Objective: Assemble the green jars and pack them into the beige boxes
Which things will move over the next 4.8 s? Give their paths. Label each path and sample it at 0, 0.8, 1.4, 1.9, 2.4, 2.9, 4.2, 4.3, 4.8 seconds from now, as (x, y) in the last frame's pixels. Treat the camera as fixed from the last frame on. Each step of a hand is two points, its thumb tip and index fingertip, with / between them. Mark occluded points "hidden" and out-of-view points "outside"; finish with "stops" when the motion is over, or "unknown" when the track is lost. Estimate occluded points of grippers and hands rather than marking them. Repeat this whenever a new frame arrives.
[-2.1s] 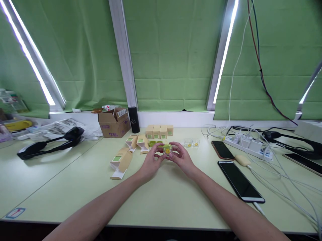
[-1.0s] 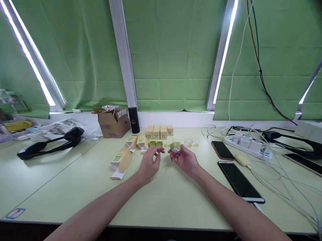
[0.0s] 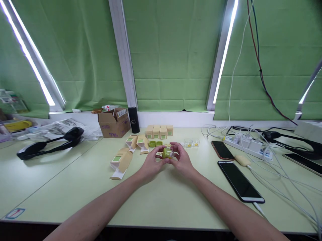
clear jar with green lid: (168, 153) (167, 158) (167, 159) stops
beige carton with green label: (121, 163) (121, 163) (121, 163) (121, 166) (133, 147) (174, 137) (168, 152) (170, 152) (170, 142)
left hand: (169, 158)/(167, 148) (167, 163)/(167, 152) (168, 162)/(166, 150) (131, 151)/(124, 145) (132, 154)/(130, 146) (173, 149)/(172, 139) (158, 151)/(163, 148) (159, 152)/(164, 146) (166, 152)/(158, 138)
right hand: (166, 160)/(170, 145) (177, 156)/(176, 144) (176, 154)/(176, 145) (177, 152)/(177, 143) (178, 149)/(178, 141) (174, 144)/(176, 140) (175, 158)/(172, 147) (174, 159)/(173, 144) (174, 153)/(179, 138)

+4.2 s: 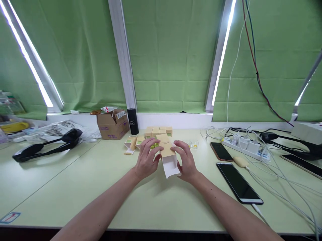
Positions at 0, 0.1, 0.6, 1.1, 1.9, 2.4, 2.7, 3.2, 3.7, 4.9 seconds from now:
beige carton with green label: (168, 154) (169, 154) (169, 144) (166, 147) (166, 149) (167, 149) (168, 148) (169, 148) (165, 145) (166, 145)
left hand: (157, 153)/(162, 150) (158, 154)/(164, 147) (165, 154)/(158, 139) (160, 149)/(159, 141) (164, 151)/(164, 144) (165, 152)/(165, 145) (164, 154)/(166, 143) (170, 160)/(166, 140) unknown
right hand: (175, 159)/(171, 148) (173, 161)/(172, 146) (173, 154)/(178, 140) (174, 154)/(169, 144) (173, 153)/(171, 143) (172, 151)/(170, 144) (173, 150)/(171, 143) (173, 150)/(172, 142) (172, 152)/(169, 144) (171, 153)/(169, 144)

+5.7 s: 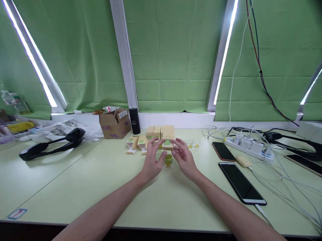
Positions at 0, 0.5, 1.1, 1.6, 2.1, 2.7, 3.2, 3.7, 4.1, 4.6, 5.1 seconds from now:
clear jar with green lid: (169, 161) (169, 161) (168, 160) (175, 156) (175, 156) (176, 143) (176, 146) (172, 152) (170, 155) (169, 159) (169, 160)
beige carton with green label: (168, 139) (161, 138) (157, 146) (164, 154) (166, 155) (168, 160) (167, 162) (168, 163) stops
left hand: (166, 151)/(166, 141) (161, 147)/(157, 138) (156, 150)/(155, 143) (162, 157)/(161, 148) (163, 150)/(164, 148) (165, 153)/(167, 145) (164, 153)/(168, 145) (160, 156)/(167, 146) (160, 158)/(167, 147) stops
right hand: (173, 151)/(171, 141) (169, 160)/(168, 142) (170, 164)/(168, 151) (177, 159)/(175, 150) (178, 159)/(176, 151) (178, 147)/(181, 141) (177, 150)/(179, 143) (174, 156)/(173, 149) (173, 160)/(171, 153) (173, 155)/(170, 157) (171, 156)/(169, 159)

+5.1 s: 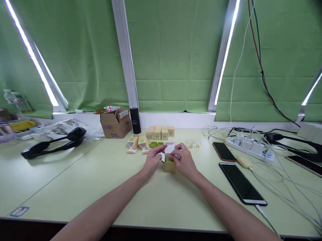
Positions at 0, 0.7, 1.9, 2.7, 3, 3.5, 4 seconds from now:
left hand: (161, 158)/(168, 147) (161, 158)/(168, 146) (168, 156)/(167, 147) (168, 157)/(166, 152) (167, 158)/(167, 156) (165, 158)/(167, 156) (166, 158)/(167, 160)
right hand: (172, 156)/(169, 158) (173, 152)/(170, 154) (174, 154)/(176, 147) (172, 155)/(173, 149) (174, 157)/(173, 152) (174, 158)/(173, 157) (175, 159)/(174, 160)

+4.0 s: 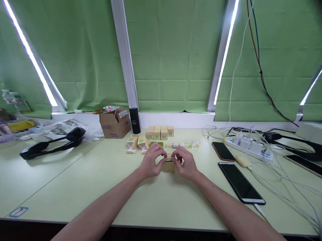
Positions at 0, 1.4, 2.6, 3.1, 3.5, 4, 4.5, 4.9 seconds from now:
beige carton with green label: (169, 164) (169, 162) (170, 158) (170, 158) (170, 157) (169, 127) (170, 131) (171, 128)
left hand: (165, 158)/(166, 159) (161, 155)/(162, 160) (160, 155)/(162, 158) (168, 156)/(169, 147) (168, 158)/(172, 148) (172, 132)/(174, 129) (172, 137)/(174, 132) (181, 142)/(179, 138)
right hand: (174, 159)/(173, 160) (179, 158)/(176, 151) (180, 159)/(177, 156) (181, 161)/(178, 159) stops

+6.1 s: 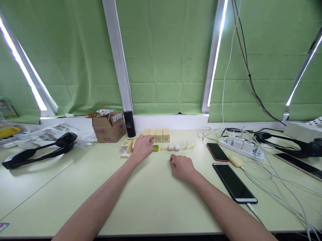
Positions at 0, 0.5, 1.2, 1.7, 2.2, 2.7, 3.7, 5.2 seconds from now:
green jar lid: (155, 148) (155, 148) (156, 150) (167, 154) (166, 154) (163, 152) (164, 158) (156, 148)
left hand: (152, 142)/(155, 140) (152, 152)/(153, 153) (152, 155)/(153, 157) (161, 159)/(165, 157) (162, 158)/(163, 150) (158, 150)/(159, 153) (159, 161)/(168, 153) (158, 153)/(155, 144)
right hand: (174, 164)/(173, 162) (174, 164)/(173, 162) (173, 164)/(171, 158) (168, 160)/(166, 150) (166, 160)/(164, 151) (167, 162)/(165, 146) (165, 158)/(164, 154) (165, 164)/(160, 163)

